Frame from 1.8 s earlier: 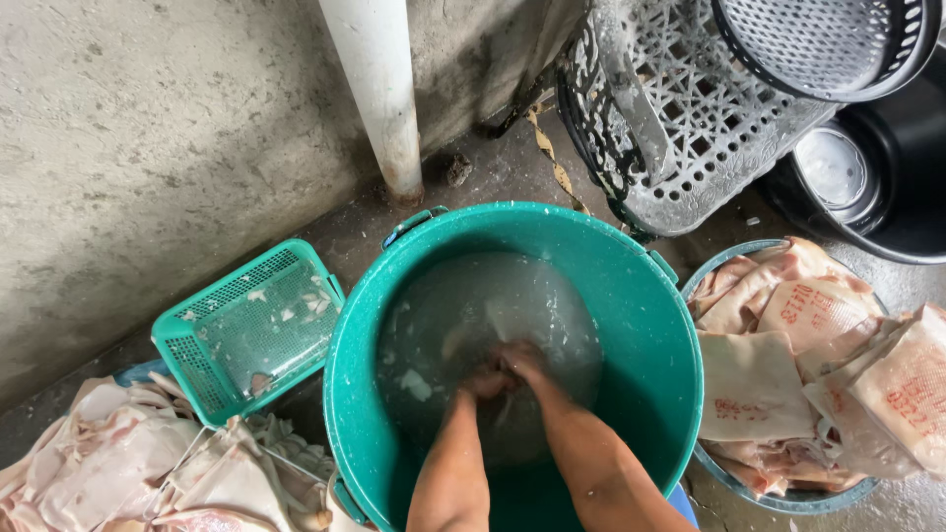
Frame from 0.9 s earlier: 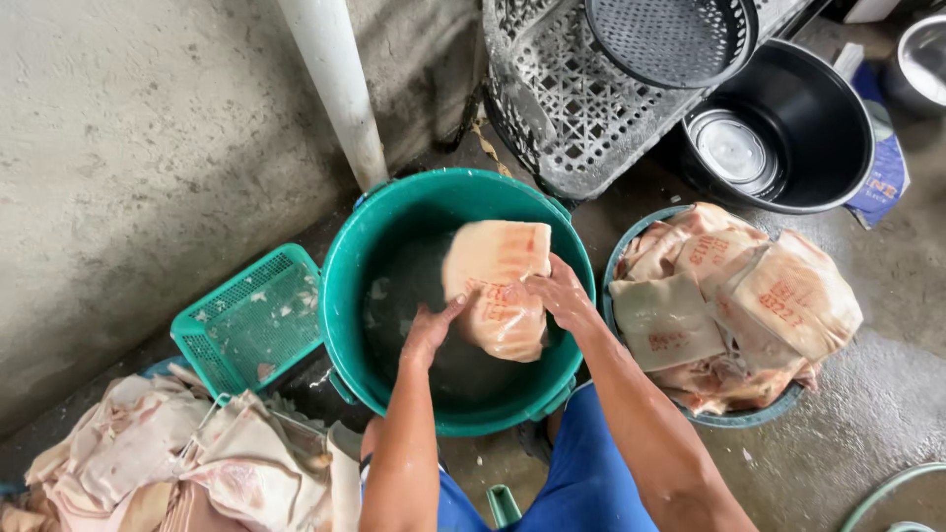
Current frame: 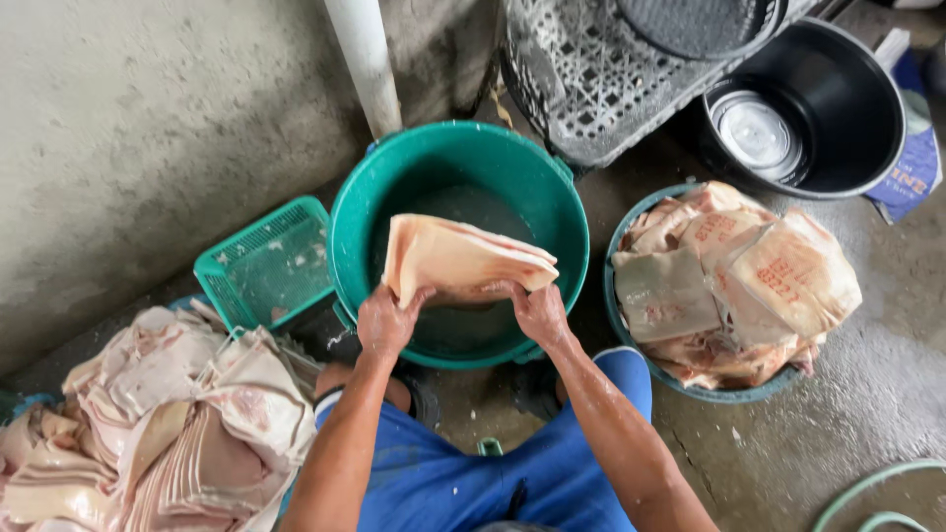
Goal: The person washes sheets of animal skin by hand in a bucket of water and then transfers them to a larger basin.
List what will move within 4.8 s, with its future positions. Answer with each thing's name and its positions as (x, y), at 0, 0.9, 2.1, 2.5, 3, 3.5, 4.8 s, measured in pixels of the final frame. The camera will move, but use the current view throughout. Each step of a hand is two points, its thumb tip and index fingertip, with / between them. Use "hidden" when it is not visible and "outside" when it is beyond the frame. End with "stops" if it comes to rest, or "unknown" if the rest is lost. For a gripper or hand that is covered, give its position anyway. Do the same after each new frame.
folded stack of stamped skin sheets: (467, 262) (471, 265) (470, 266) (472, 266) (470, 264) (469, 263) (675, 214)
left hand: (435, 291)/(402, 292) (431, 288)/(408, 281) (431, 289)/(411, 282) (432, 289)/(411, 282) (431, 289)/(411, 282) (432, 287)/(414, 276) (672, 183)/(657, 175)
right hand: (510, 285)/(510, 276) (510, 286)/(515, 275) (512, 283)/(517, 274) (514, 283)/(519, 273) (512, 283)/(518, 273) (514, 279)/(517, 268) (739, 208)/(756, 207)

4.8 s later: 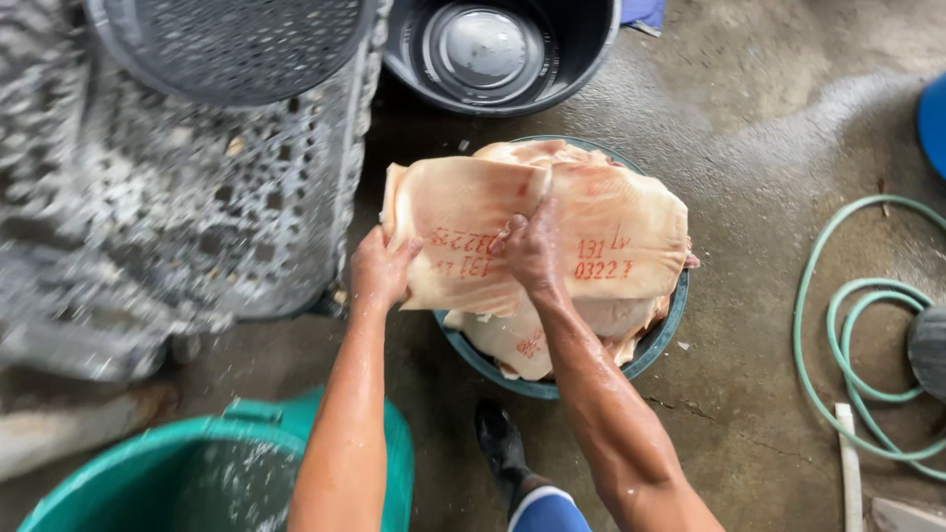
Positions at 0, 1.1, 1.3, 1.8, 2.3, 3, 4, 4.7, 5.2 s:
folded stack of stamped skin sheets: (466, 233) (475, 233) (468, 229) (451, 253) stops
thin bunch of pale skin sheets: hidden hidden hidden hidden hidden hidden (310, 446) (306, 447) (277, 473)
left hand: (419, 242)/(397, 238) (457, 272)/(438, 247) (415, 308)/(400, 277) outside (256, 528)/(246, 499) (347, 483)/(340, 479) (308, 494)/(306, 498) (263, 492)/(273, 491) (246, 490)/(210, 499)
right hand: (513, 216)/(531, 193) (487, 238)/(493, 224) (435, 269)/(438, 250) outside/(166, 516) (324, 456)/(323, 412) (354, 421)/(373, 404) (318, 403)/(334, 408) (341, 448)/(356, 436) (336, 444)/(335, 448)

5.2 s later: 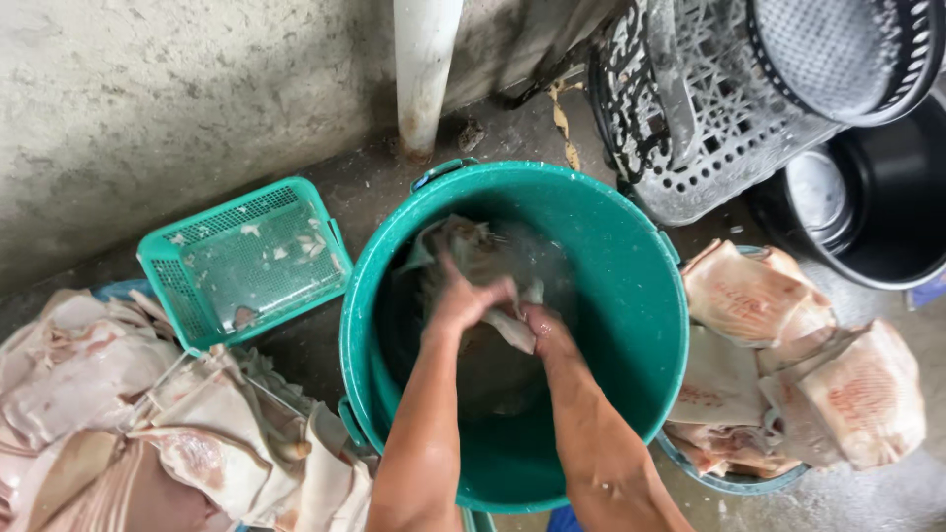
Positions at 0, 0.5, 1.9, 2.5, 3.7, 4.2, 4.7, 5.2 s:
thin bunch of pale skin sheets: (480, 281) (511, 315) (473, 307) (493, 319) (479, 318) (499, 336) (558, 269) (570, 444)
left hand: (489, 272)/(437, 248) (496, 311)/(440, 278) (484, 343)/(461, 340) (483, 347)/(464, 340) (455, 324)/(442, 302) (464, 334)/(457, 327) (515, 304)/(501, 262) (530, 492)/(527, 458)
right hand: (519, 305)/(507, 306) (538, 339)/(526, 334) (485, 283)/(484, 267) (528, 267)/(532, 258) (491, 308)/(478, 281) (533, 334)/(533, 322) (586, 307)/(586, 279) (620, 468)/(625, 439)

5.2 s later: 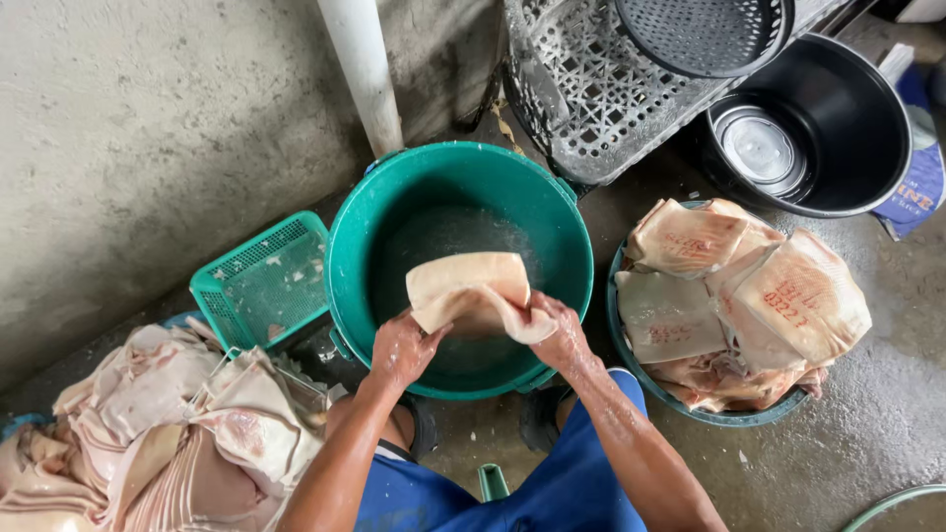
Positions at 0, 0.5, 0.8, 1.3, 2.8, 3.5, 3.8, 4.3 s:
left hand: (447, 324)/(443, 304) (440, 330)/(431, 314) (440, 329)/(427, 314) (441, 327)/(427, 317) (440, 327)/(424, 323) stops
right hand: (513, 313)/(515, 295) (506, 325)/(519, 318) (507, 325)/(520, 317) (508, 324)/(518, 314) stops

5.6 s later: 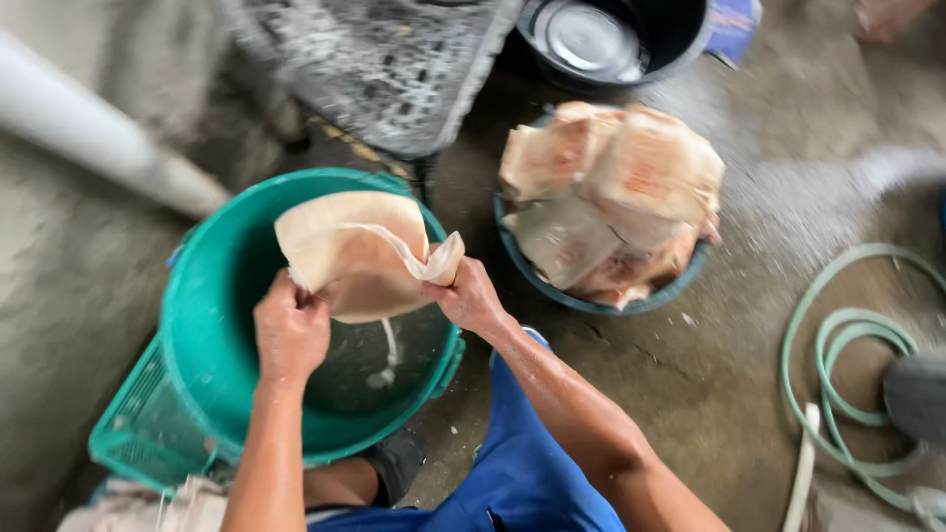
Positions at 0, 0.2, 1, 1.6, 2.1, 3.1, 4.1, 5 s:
thin bunch of pale skin sheets: (362, 254) (517, 209) (602, 285) (600, 274) (616, 257) stops
left hand: (339, 281)/(321, 278) (486, 224)/(471, 211) (590, 280)/(562, 279) (608, 271)/(571, 235) (469, 222)/(446, 195) (372, 344)/(375, 351) (348, 325)/(352, 341) (354, 344)/(350, 353)
right hand: (424, 285)/(427, 270) (547, 252)/(558, 236) (634, 284)/(663, 269) (624, 276)/(656, 273) (522, 217)/(530, 197) (422, 316)/(429, 293) (411, 316)/(420, 298) (392, 286)/(407, 281)

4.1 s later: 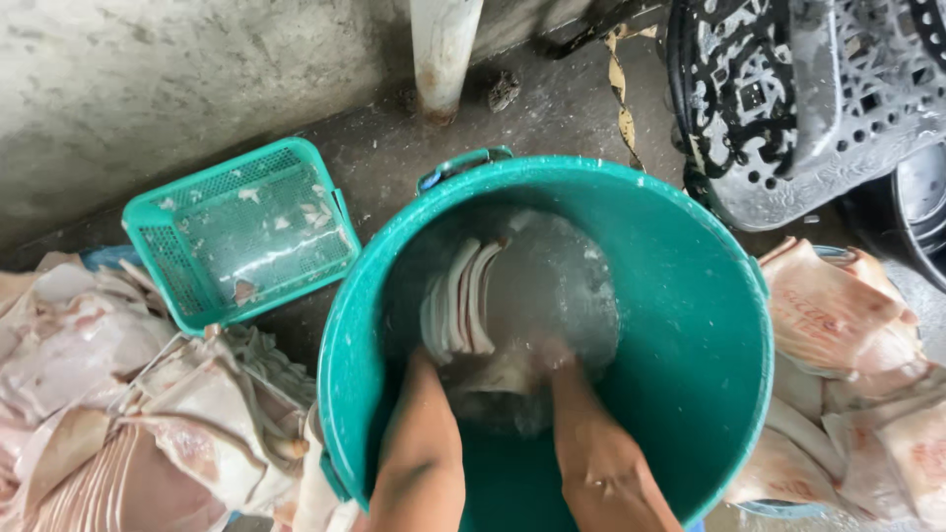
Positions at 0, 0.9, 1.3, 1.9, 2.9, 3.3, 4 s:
skin sheets with red stamp: (473, 310) (489, 337) (498, 365) (475, 379) (495, 398) (489, 392) (561, 318)
left hand: (448, 306)/(433, 316) (445, 338)/(431, 339) (465, 332)/(454, 331) (469, 316)/(443, 288) (474, 339)/(471, 331) (468, 324)/(462, 320) (497, 279)/(511, 282)
right hand: (522, 350)/(536, 330) (530, 310)/(541, 308) (510, 306)/(513, 303) (471, 335)/(473, 326) (513, 340)/(522, 333) (562, 332)/(574, 325) (596, 299)/(586, 291)

